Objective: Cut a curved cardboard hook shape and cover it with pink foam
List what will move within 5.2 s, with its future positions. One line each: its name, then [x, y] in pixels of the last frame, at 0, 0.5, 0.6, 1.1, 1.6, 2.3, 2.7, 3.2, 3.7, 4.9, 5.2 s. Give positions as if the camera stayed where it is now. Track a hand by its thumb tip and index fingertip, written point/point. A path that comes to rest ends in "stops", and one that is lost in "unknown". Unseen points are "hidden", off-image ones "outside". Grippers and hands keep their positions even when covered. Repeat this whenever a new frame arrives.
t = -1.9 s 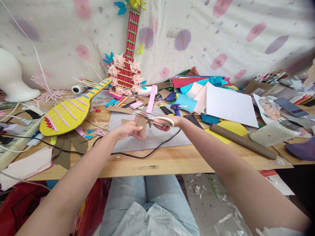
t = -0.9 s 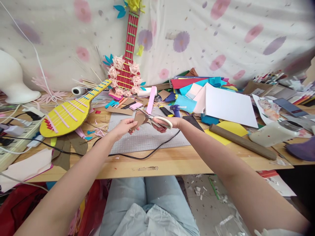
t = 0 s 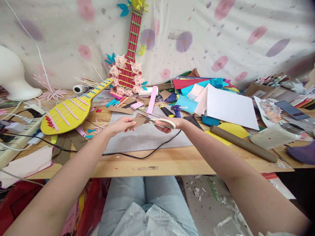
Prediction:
curved cardboard hook: [140, 120] [140, 122] [140, 122] [140, 124] [140, 125] [139, 133] [138, 134] [142, 130] [143, 125] [142, 127] [141, 130]
jagged cardboard offcut: hidden hidden hidden hidden hidden hidden [132, 119] [132, 119] [129, 116] [125, 112] [125, 112]
left hand: [139, 123]/[136, 127] [138, 124]/[133, 127] [138, 123]/[133, 127] [138, 126]/[132, 129] [138, 127]/[132, 129] [136, 128]/[131, 130] [119, 112]/[120, 112] [144, 126]/[143, 119] [138, 118]/[133, 113] [141, 119]/[141, 121] [140, 119]/[139, 120]
right hand: [154, 121]/[161, 128] [155, 124]/[164, 129] [155, 125]/[163, 130] [154, 126]/[161, 131] [154, 128]/[163, 131] [154, 130]/[163, 132] [150, 119]/[155, 123] [154, 120]/[157, 121] [147, 125]/[152, 121] [146, 126]/[149, 123] [145, 128]/[148, 124]

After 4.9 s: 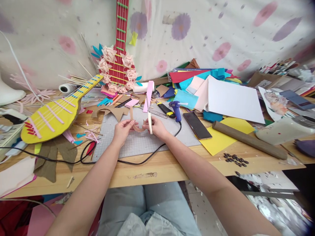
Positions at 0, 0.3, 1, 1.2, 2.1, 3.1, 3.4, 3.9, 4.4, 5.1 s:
white-handled scissors: [149, 117] [147, 119] [153, 115] [153, 115] [153, 128] [151, 129] stops
curved cardboard hook: [137, 129] [136, 132] [134, 116] [134, 114] [137, 113] [139, 113] stops
left hand: [135, 121]/[135, 122] [134, 120]/[133, 121] [140, 126]/[138, 125] [139, 124]/[138, 122] [136, 125]/[133, 123] [137, 126]/[132, 124] [137, 126]/[133, 125] [136, 126]/[132, 125] [136, 126]/[132, 125] [137, 125]/[125, 123]
right hand: [141, 127]/[145, 123] [140, 130]/[144, 125] [142, 122]/[148, 120] [144, 119]/[149, 121] [150, 134]/[162, 135] [148, 134]/[159, 136] [148, 135]/[160, 137] [148, 134]/[159, 136] [148, 134]/[159, 135] [146, 134]/[155, 136]

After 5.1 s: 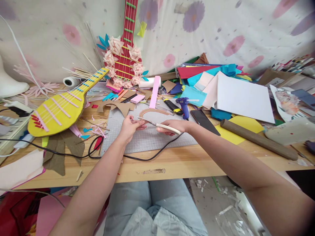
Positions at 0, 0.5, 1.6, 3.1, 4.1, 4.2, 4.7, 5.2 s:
white-handled scissors: [158, 125] [158, 125] [156, 123] [151, 119] stops
curved cardboard hook: [149, 110] [149, 110] [148, 108] [143, 104] [144, 105] [144, 106] [144, 106] [140, 105]
left hand: [145, 121]/[133, 119] [146, 121]/[134, 119] [142, 118]/[136, 117] [139, 114]/[137, 118] [138, 115]/[139, 119] stops
right hand: [156, 130]/[164, 133] [156, 130]/[165, 133] [154, 127]/[164, 133] [148, 122]/[157, 130] [149, 123]/[159, 131] [150, 124]/[160, 132] [150, 127]/[161, 132] [148, 126]/[158, 131]

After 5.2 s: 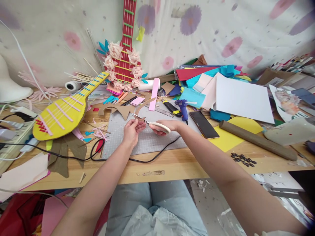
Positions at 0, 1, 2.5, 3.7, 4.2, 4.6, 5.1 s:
white-handled scissors: [151, 123] [149, 122] [148, 115] stops
curved cardboard hook: [140, 108] [136, 108] [136, 117] stops
left hand: [138, 120]/[137, 122] [135, 118]/[135, 120] [134, 118]/[136, 114] [141, 118]/[140, 120] [142, 117]/[142, 118] stops
right hand: [148, 129]/[158, 133] [144, 127]/[154, 130] [153, 110]/[155, 113] [144, 118]/[148, 118] [143, 120]/[149, 116] [147, 119]/[150, 117] [146, 118]/[149, 115]

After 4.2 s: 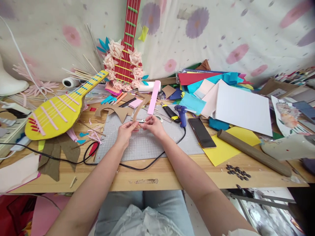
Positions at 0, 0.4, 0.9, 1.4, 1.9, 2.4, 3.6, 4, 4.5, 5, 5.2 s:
white-handled scissors: [146, 121] [146, 121] [146, 121] [146, 121] [148, 122] [150, 114] [153, 128] stops
left hand: [139, 122]/[139, 123] [137, 122]/[137, 123] [137, 122]/[137, 122] [137, 124]/[136, 123] [130, 122]/[132, 120] [129, 123]/[128, 118] [131, 122]/[129, 121] stops
right hand: [140, 125]/[147, 121] [144, 125]/[148, 122] [143, 124]/[146, 119] [152, 120]/[153, 118] [152, 125]/[153, 121] [154, 120]/[154, 121] [152, 133]/[159, 131] stops

